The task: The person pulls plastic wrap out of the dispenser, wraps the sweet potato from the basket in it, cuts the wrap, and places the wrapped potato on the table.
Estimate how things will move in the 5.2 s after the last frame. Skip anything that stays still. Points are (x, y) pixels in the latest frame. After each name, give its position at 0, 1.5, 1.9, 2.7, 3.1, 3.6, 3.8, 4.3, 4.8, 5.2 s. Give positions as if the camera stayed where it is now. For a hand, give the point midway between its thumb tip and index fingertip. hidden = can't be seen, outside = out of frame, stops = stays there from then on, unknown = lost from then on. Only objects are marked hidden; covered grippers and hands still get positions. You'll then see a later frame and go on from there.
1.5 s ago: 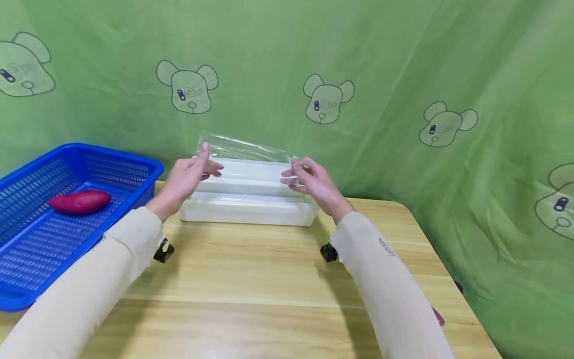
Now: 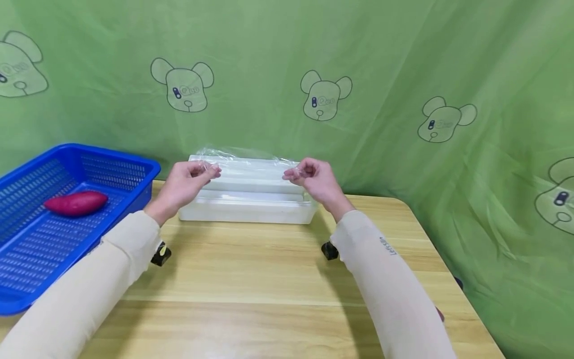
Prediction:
clear plastic wrap sheet: (248, 170) (251, 155) (251, 156) (252, 153) (253, 155) (254, 179) (255, 189) (251, 219) (252, 258) (243, 264)
left hand: (234, 171) (232, 155) (230, 155) (231, 151) (232, 153) (230, 169) (228, 182) (207, 209) (197, 258) (181, 244)
right hand: (307, 179) (314, 160) (315, 161) (316, 156) (319, 161) (319, 190) (320, 205) (325, 237) (329, 275) (336, 272)

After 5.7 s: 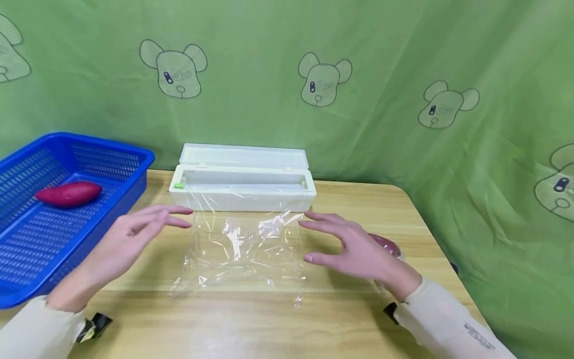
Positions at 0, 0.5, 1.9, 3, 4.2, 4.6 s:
clear plastic wrap sheet: (240, 253) (243, 258) (243, 267) (243, 269) (244, 272) (245, 276)
left hand: (199, 219) (227, 256) (221, 282) (212, 292) (210, 276) (174, 229)
right hand: (316, 240) (301, 268) (302, 282) (305, 288) (312, 294) (312, 295)

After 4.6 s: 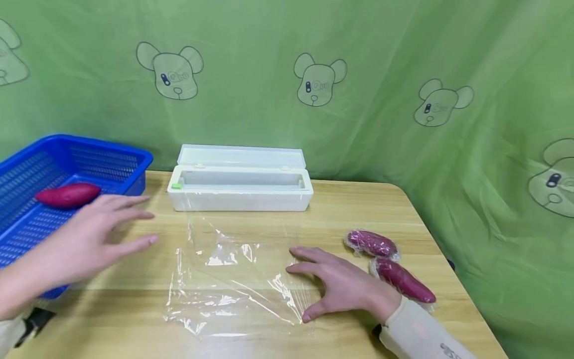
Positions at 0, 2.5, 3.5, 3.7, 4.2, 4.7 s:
purple sweet potato: (69, 195) (66, 145) (247, 243) (250, 256) (249, 264) (248, 265)
left hand: (172, 228) (82, 146) (262, 243) (267, 257) (267, 261) (237, 260)

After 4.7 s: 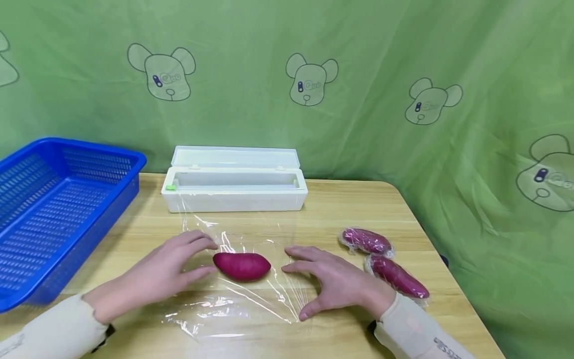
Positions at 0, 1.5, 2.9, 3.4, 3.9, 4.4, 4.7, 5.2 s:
clear plastic wrap sheet: (238, 277) (237, 268) (236, 246) stops
purple sweet potato: (242, 265) (242, 265) (242, 255) stops
left hand: (232, 259) (195, 287) (197, 254) (193, 237) (195, 239) (196, 250) (191, 244) (207, 241)

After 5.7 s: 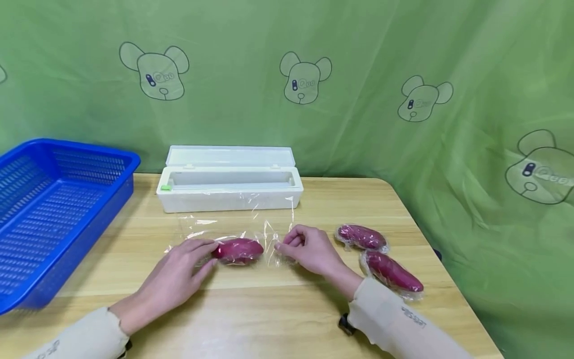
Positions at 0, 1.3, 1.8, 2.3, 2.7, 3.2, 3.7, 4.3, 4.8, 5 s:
clear plastic wrap sheet: (236, 242) (236, 235) (236, 229) (235, 226) (238, 223) (233, 225) (234, 225) (234, 223) stops
purple sweet potato: (238, 250) (237, 243) (236, 235) (236, 228) (239, 224) (235, 227) (236, 225) (238, 223) stops
left hand: (233, 251) (233, 246) (233, 236) (224, 227) (227, 225) (212, 222) (210, 221) (206, 217) stops
right hand: (295, 245) (276, 243) (278, 235) (280, 226) (281, 220) (284, 223) (292, 219) (297, 211) stops

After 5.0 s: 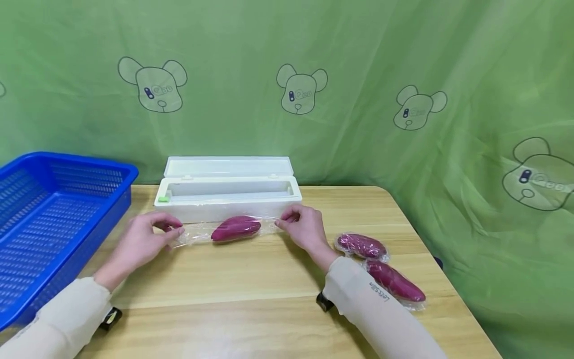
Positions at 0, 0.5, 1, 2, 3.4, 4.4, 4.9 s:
clear plastic wrap sheet: (231, 229) (228, 225) (229, 225) (231, 226) (195, 230) stops
purple sweet potato: (236, 228) (230, 225) (231, 225) (232, 225) (210, 226) stops
green slide cutter: (163, 199) (163, 199) (163, 199) (163, 199) (163, 199) (168, 197) (176, 198)
left hand: (199, 228) (189, 221) (186, 207) (195, 214) (187, 197) stops
right hand: (293, 221) (290, 222) (292, 224) (293, 234) (224, 196) (185, 198) (191, 198)

